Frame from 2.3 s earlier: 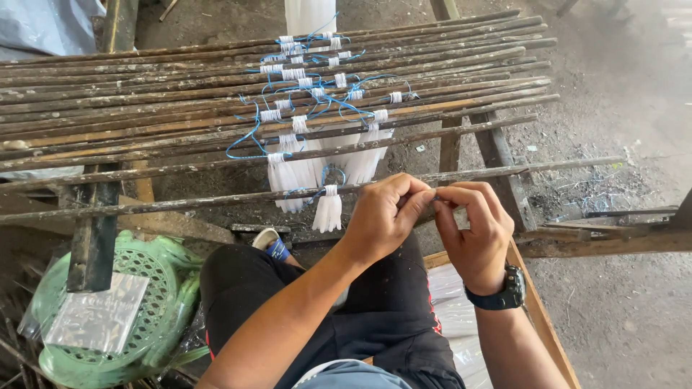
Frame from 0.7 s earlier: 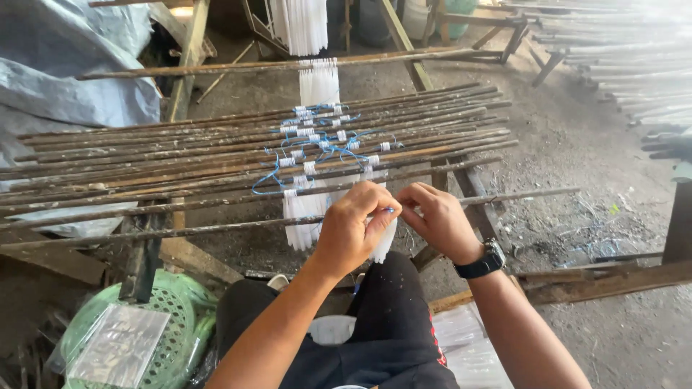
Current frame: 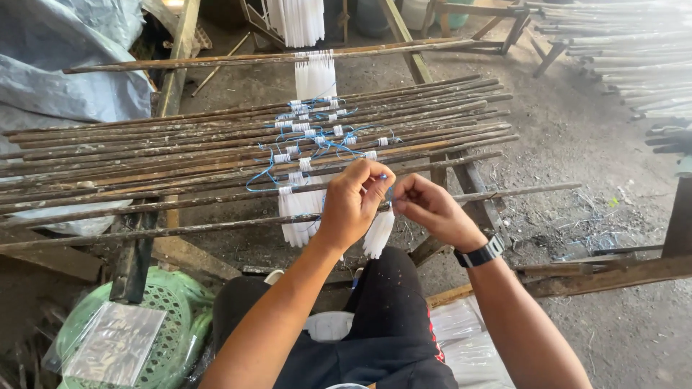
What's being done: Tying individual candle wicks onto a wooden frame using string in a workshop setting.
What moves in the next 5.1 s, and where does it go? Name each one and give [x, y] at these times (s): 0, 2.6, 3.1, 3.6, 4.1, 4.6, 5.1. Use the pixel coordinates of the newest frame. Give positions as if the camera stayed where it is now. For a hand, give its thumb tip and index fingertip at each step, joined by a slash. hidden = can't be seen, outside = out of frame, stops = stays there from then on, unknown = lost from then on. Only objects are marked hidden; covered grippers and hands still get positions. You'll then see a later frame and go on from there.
wooden stick with tied candle bundles: [292, 219] [315, 219] [320, 219] [312, 217] [304, 214] [288, 199] [301, 187]
tied bundle of white candles: [378, 232] [352, 239] [340, 240] [342, 228] [336, 240] [325, 228] [334, 200]
left hand: [390, 175]/[391, 177] [355, 320]/[375, 308] unknown
right hand: [396, 207]/[394, 199] [405, 212]/[399, 197] [403, 216]/[398, 196] [381, 215]/[394, 201] [363, 169]/[356, 171] [385, 156]/[390, 147] [401, 145]/[391, 136]

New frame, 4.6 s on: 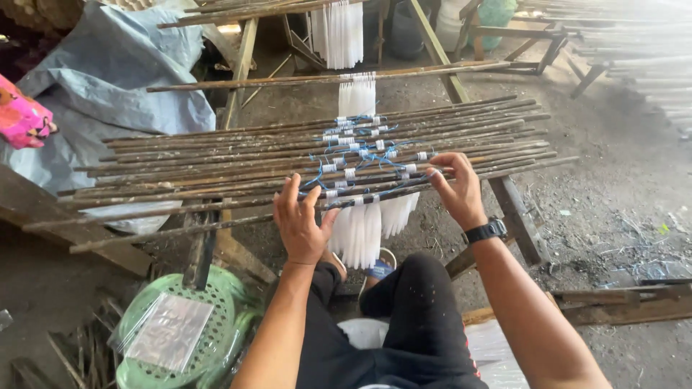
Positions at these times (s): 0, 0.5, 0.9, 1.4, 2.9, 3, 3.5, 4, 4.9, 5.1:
wooden stick with tied candle bundles: [341, 203] [350, 194] [355, 188] [355, 169] [345, 171] stops
wax-speckled wooden stick: hidden hidden hidden hidden outside outside [386, 144] [365, 195] [346, 214] [345, 214]
batch of wooden sticks with blue ties: [335, 157] [349, 149] [343, 146] [346, 141] [341, 136] stops
bunch of white candles: hidden hidden hidden hidden [387, 3] outside [428, 198] [403, 241] [384, 244] [377, 245]
tied bundle of white candles: [371, 232] [378, 204] [386, 186] [376, 184] [372, 192] stops
left hand: [340, 208]/[319, 189] [343, 196]/[335, 190] [345, 189]/[334, 184] [344, 182]/[327, 165] outside outside [363, 145]/[358, 134] [348, 199]/[342, 186] [350, 227]/[338, 213] [349, 234]/[338, 214]
right hand: [429, 168]/[434, 160] [447, 158]/[436, 150] [455, 154]/[443, 154] [429, 161]/[435, 145] [429, 172]/[440, 148] [430, 174]/[440, 150] [432, 171]/[435, 151] [410, 175]/[430, 145] [397, 233]/[398, 218] [397, 229]/[395, 225]

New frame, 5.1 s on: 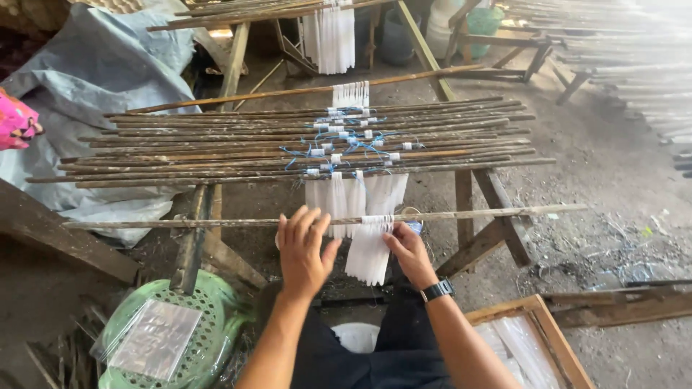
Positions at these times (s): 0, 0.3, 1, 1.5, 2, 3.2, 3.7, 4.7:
small bunch of white candles: hidden hidden [405, 264] [418, 264] [393, 245] [431, 235] stops
left hand: [340, 241]/[328, 222] [342, 247]/[343, 241] [326, 219]/[315, 224] stops
right hand: [388, 236]/[386, 232] [390, 231]/[391, 235] [408, 249]/[407, 240] [415, 233]/[416, 227] [379, 239]/[382, 239] [385, 232]/[387, 232] [375, 237]/[382, 237] [401, 254]/[392, 235]

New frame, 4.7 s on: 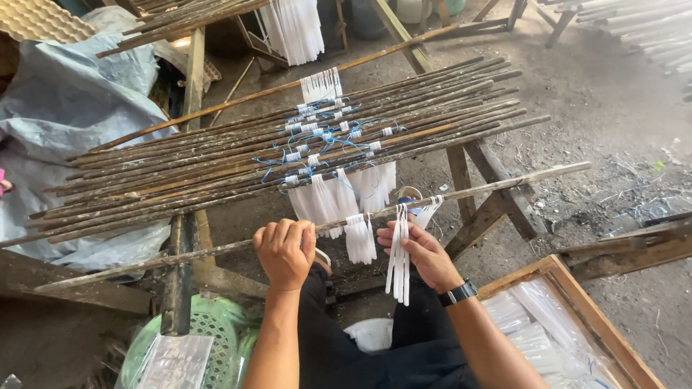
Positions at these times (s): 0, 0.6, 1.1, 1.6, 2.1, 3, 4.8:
wax-speckled wooden stick: [324, 226] [324, 227] [325, 225] [334, 213] [346, 211] [343, 196] [343, 196]
bunch of white candles: [360, 240] [360, 240] [360, 240] [360, 240] [337, 263] [347, 263] hidden
small bunch of white candles: [425, 215] [425, 215] [451, 213] [433, 225] stops
left hand: [310, 225]/[307, 231] [310, 224]/[308, 229] [310, 225]/[307, 229] [311, 221]/[307, 223] [308, 228]/[305, 229] outside outside
right hand: [400, 241]/[388, 223] [376, 227]/[381, 228] [430, 214]/[421, 215] [400, 239]/[400, 228] [340, 223]/[350, 228] [350, 230]/[355, 220] unknown

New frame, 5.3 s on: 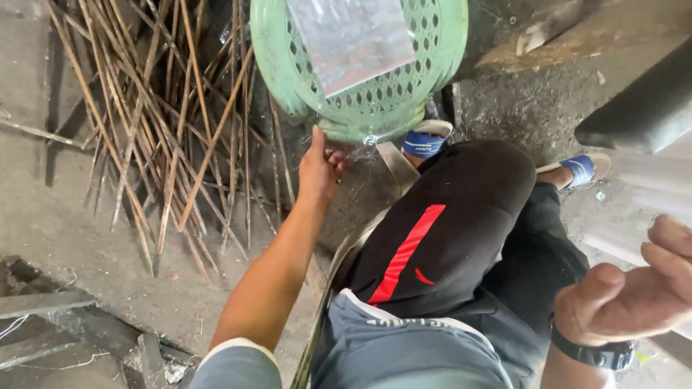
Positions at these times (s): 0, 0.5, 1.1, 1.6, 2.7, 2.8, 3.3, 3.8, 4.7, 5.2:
blue string piece: hidden hidden hidden hidden hidden hidden [591, 237] outside outside [662, 347]
left hand: [316, 130]/[338, 137] [341, 158]/[355, 166] [394, 122]/[398, 119] [397, 123]/[399, 119] [437, 150]/[433, 147] [446, 159]/[442, 156] [581, 186]/[560, 188] outside outside outside
right hand: [619, 276]/[660, 252] [631, 253]/[647, 238] [594, 263]/[583, 265] [600, 258]/[588, 260] [568, 216]/[563, 201] [556, 209]/[557, 190] [518, 197]/[548, 159] outside outside outside

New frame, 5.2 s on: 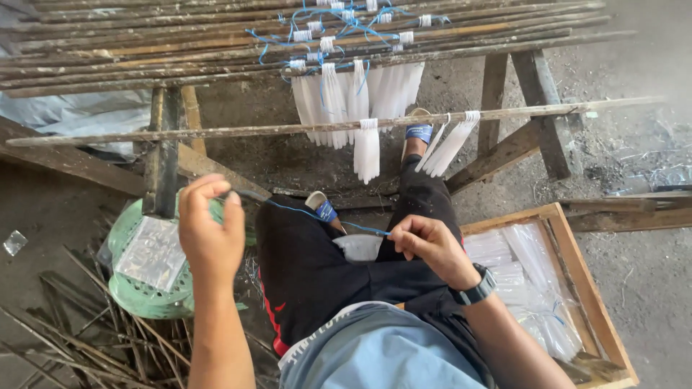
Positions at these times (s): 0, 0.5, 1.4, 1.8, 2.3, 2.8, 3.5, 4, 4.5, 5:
blue string piece: [328, 219] [373, 237] hidden hidden hidden hidden hidden hidden hidden hidden
left hand: [233, 196]/[226, 192] [388, 239]/[383, 226] [312, 102]/[309, 102] [312, 104]/[307, 105] [312, 102]/[309, 104] [314, 104]/[311, 107] [314, 107]/[310, 108] [326, 129]/[323, 129] [335, 126]/[334, 132] [342, 125]/[342, 132]
right hand: [392, 234]/[391, 242] [390, 235]/[389, 237] [358, 123]/[373, 117] [348, 132]/[384, 127] [365, 117]/[377, 125] [366, 130]/[369, 121] [373, 131]/[377, 124] [372, 126]/[384, 126] stops

